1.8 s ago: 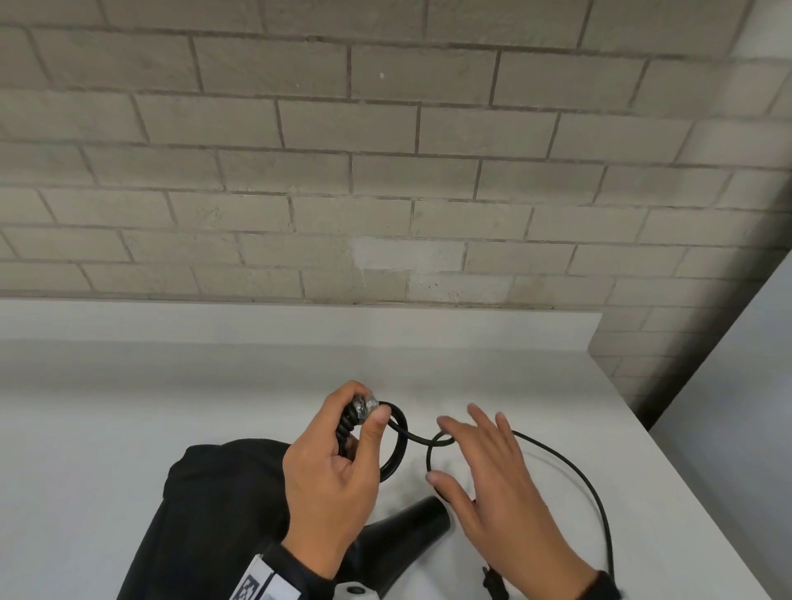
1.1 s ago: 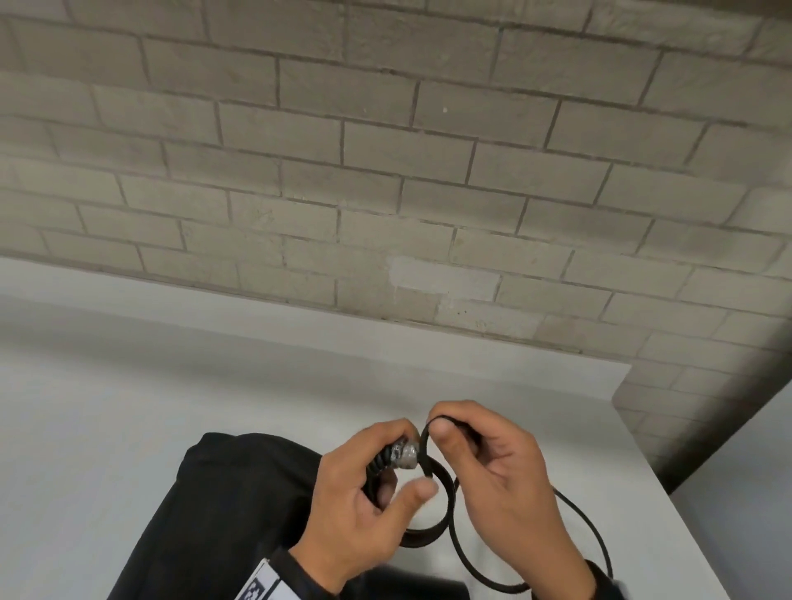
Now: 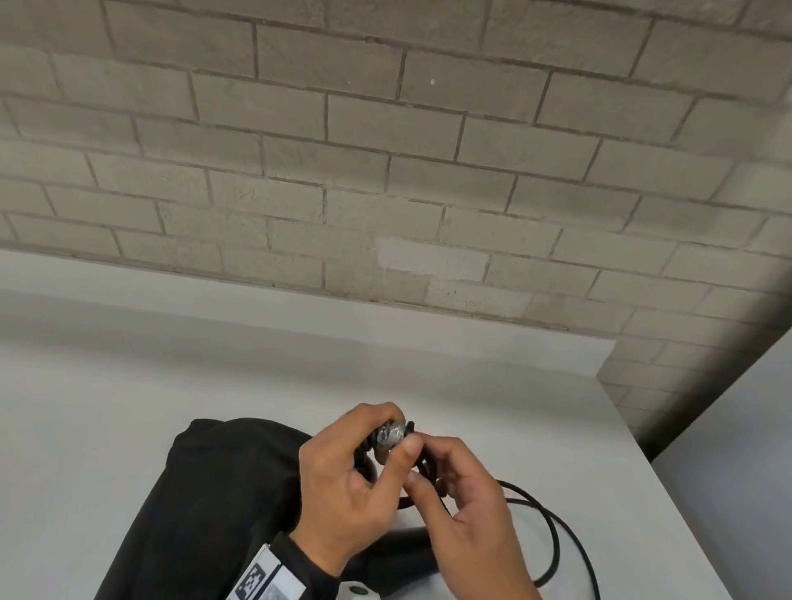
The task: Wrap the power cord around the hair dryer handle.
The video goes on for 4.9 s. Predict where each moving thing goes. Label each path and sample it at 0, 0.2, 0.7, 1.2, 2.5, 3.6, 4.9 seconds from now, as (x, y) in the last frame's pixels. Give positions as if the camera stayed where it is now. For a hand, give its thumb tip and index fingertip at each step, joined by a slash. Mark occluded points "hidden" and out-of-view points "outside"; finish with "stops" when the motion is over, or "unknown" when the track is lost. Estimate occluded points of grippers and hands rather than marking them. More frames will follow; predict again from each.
black hair dryer: (371, 554) (377, 553) (377, 551) (384, 554) (384, 566) hidden hidden
black power cord: (428, 470) (445, 464) (446, 448) (448, 453) (434, 450) hidden hidden
left hand: (414, 430)/(410, 428) (424, 427)/(422, 415) (429, 414)/(432, 402) (423, 398)/(418, 397) (403, 408)/(402, 392) unknown
right hand: (399, 477)/(399, 449) (415, 466)/(412, 450) (425, 454)/(449, 416) (416, 446)/(447, 431) (416, 482)/(414, 457) unknown

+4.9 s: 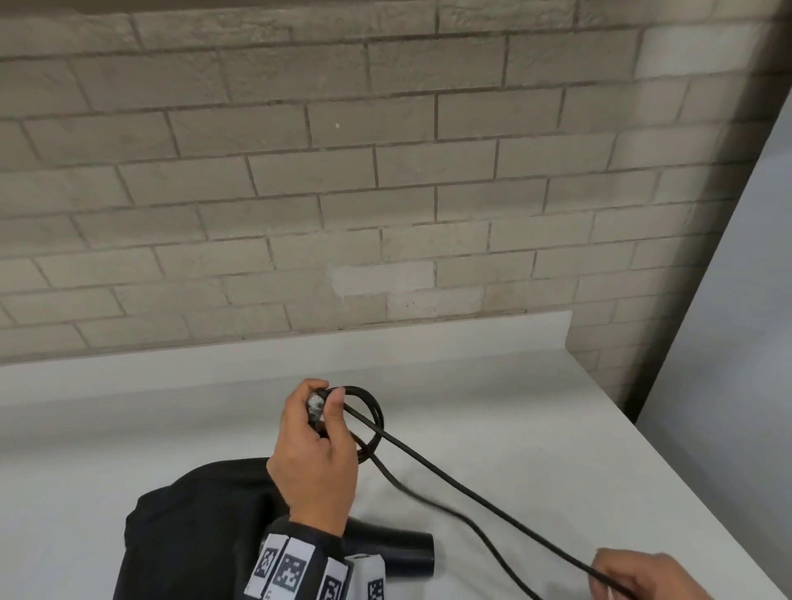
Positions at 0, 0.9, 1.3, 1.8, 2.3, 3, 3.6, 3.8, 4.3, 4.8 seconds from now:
black hair dryer: hidden (338, 546) (337, 547) (334, 553) (334, 556) (338, 559) (330, 566) (324, 571) (318, 580) (320, 582)
black power cord: hidden (398, 466) (388, 461) (386, 442) (408, 477) (413, 471) (371, 450) (370, 456) (375, 478) (362, 475)

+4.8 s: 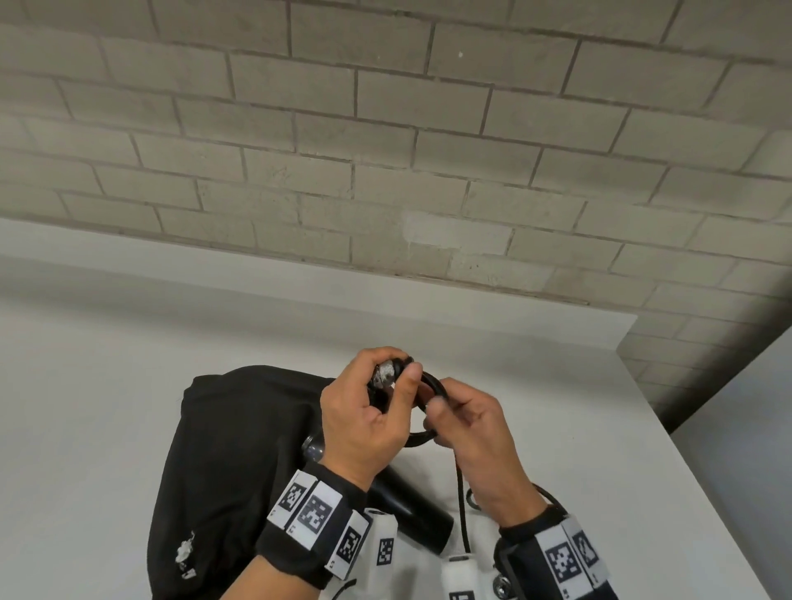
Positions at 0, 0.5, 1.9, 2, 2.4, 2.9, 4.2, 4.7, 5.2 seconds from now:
black hair dryer: (384, 489) (380, 483) (372, 479) (371, 479) (384, 478) (391, 475) (408, 468) (410, 459) (407, 453)
black power cord: (436, 408) (442, 395) (426, 407) (425, 405) (439, 400) (443, 400) (468, 415) (467, 410) (475, 400)
left hand: (409, 360)/(404, 357) (424, 348)/(423, 343) (415, 365)/(407, 347) (411, 358)/(404, 345) (412, 350)/(408, 338) (422, 347)/(417, 335) (426, 340)/(420, 331) (410, 327)/(407, 321) (415, 328)/(413, 323)
right hand: (426, 395)/(408, 398) (416, 404)/(418, 401) (439, 368)/(420, 386) (430, 381)/(416, 391) (436, 413)/(422, 412) (438, 507)/(448, 489) unknown

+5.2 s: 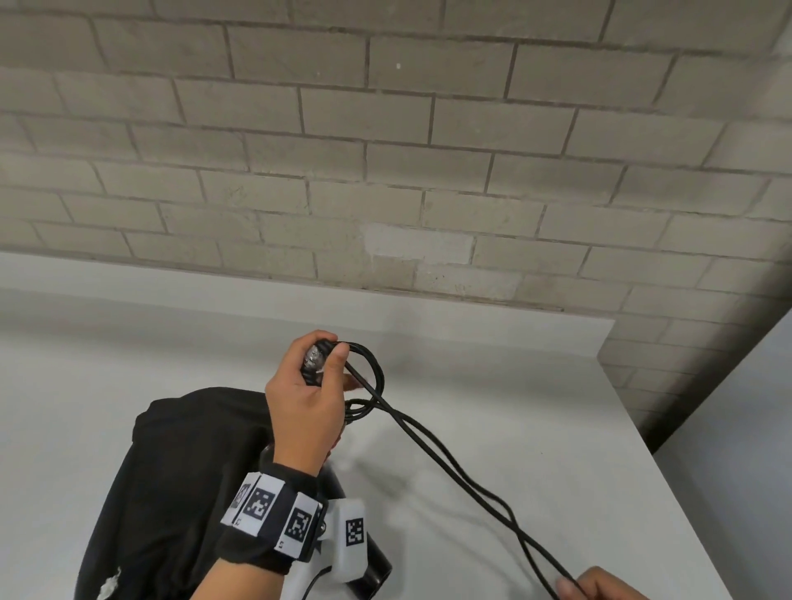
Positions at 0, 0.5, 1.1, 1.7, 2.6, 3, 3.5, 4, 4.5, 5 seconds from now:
black hair dryer: (325, 480) (273, 451) (265, 439) (269, 451) (257, 450) (264, 450) (262, 456) (253, 462) (248, 466) (256, 463)
black power cord: (402, 421) (389, 413) (393, 392) (406, 444) (380, 432) (384, 421) (392, 439) (386, 469) (378, 440) (393, 423)
left hand: (340, 346)/(338, 342) (351, 350)/(346, 346) (358, 356)/(352, 347) (371, 370)/(369, 361) (348, 361)/(346, 354) (359, 366)/(361, 350) (375, 406)/(378, 386) (371, 418)/(366, 404) (350, 393)/(356, 386) (371, 379)/(378, 388)
right hand: (464, 522)/(510, 576) (379, 540)/(393, 546) (407, 432)/(385, 399) (449, 490)/(440, 495) (413, 545)/(413, 553) (390, 440)/(384, 432) (395, 352)/(389, 353) (384, 384)/(381, 390) (357, 456)/(355, 444) (379, 428)/(369, 409)

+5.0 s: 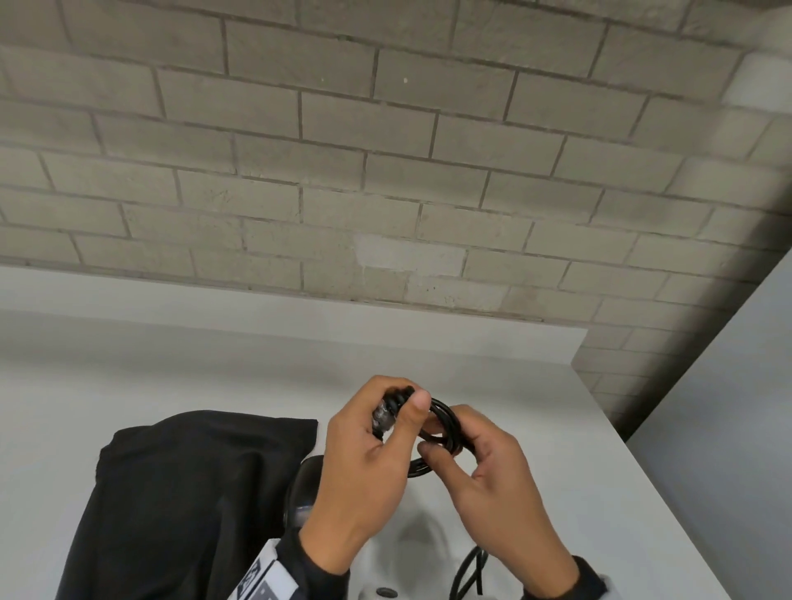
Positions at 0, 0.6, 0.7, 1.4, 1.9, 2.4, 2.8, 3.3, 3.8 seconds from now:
black hair dryer: (307, 495) (307, 491) (304, 491) (303, 480) (312, 473) (306, 471) (313, 469) (349, 469) (363, 491)
black power cord: (445, 439) (421, 439) (412, 442) (422, 442) (437, 451) (422, 443) (440, 459) (419, 444) (436, 461)
left hand: (427, 394)/(429, 403) (402, 388)/(407, 375) (397, 388)/(409, 387) (396, 379)/(395, 382) (400, 376)/(397, 378) (390, 363)/(387, 366) (411, 370)/(409, 373) (374, 337)/(374, 347) (403, 369)/(400, 378)
right hand: (422, 445)/(415, 426) (407, 447)/(398, 457) (408, 448)/(403, 463) (435, 433)/(436, 464) (473, 407)/(455, 456) (434, 485)/(426, 474) (490, 453)/(481, 488) (508, 450)/(509, 435) (543, 361)/(545, 357)

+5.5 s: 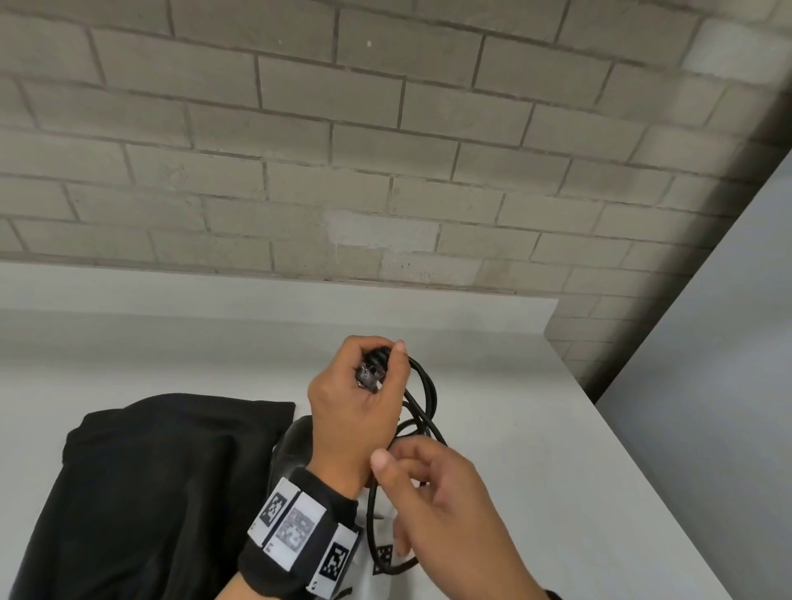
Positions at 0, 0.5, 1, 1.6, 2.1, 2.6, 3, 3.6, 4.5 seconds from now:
black hair dryer: (301, 452) (315, 449) (324, 458) (316, 458) (314, 458) (285, 446) (282, 448) (308, 468) (269, 457)
black power cord: (415, 421) (383, 411) (394, 412) (409, 389) (414, 400) (401, 406) (403, 415) (389, 383) (410, 437)
left hand: (399, 343)/(393, 348) (334, 310)/(332, 316) (362, 322)/(358, 328) (344, 317)/(341, 321) (356, 327)/(354, 326) (365, 331)/(360, 331) (358, 331)/(356, 330) (338, 322)/(335, 324) (386, 380)/(379, 383)

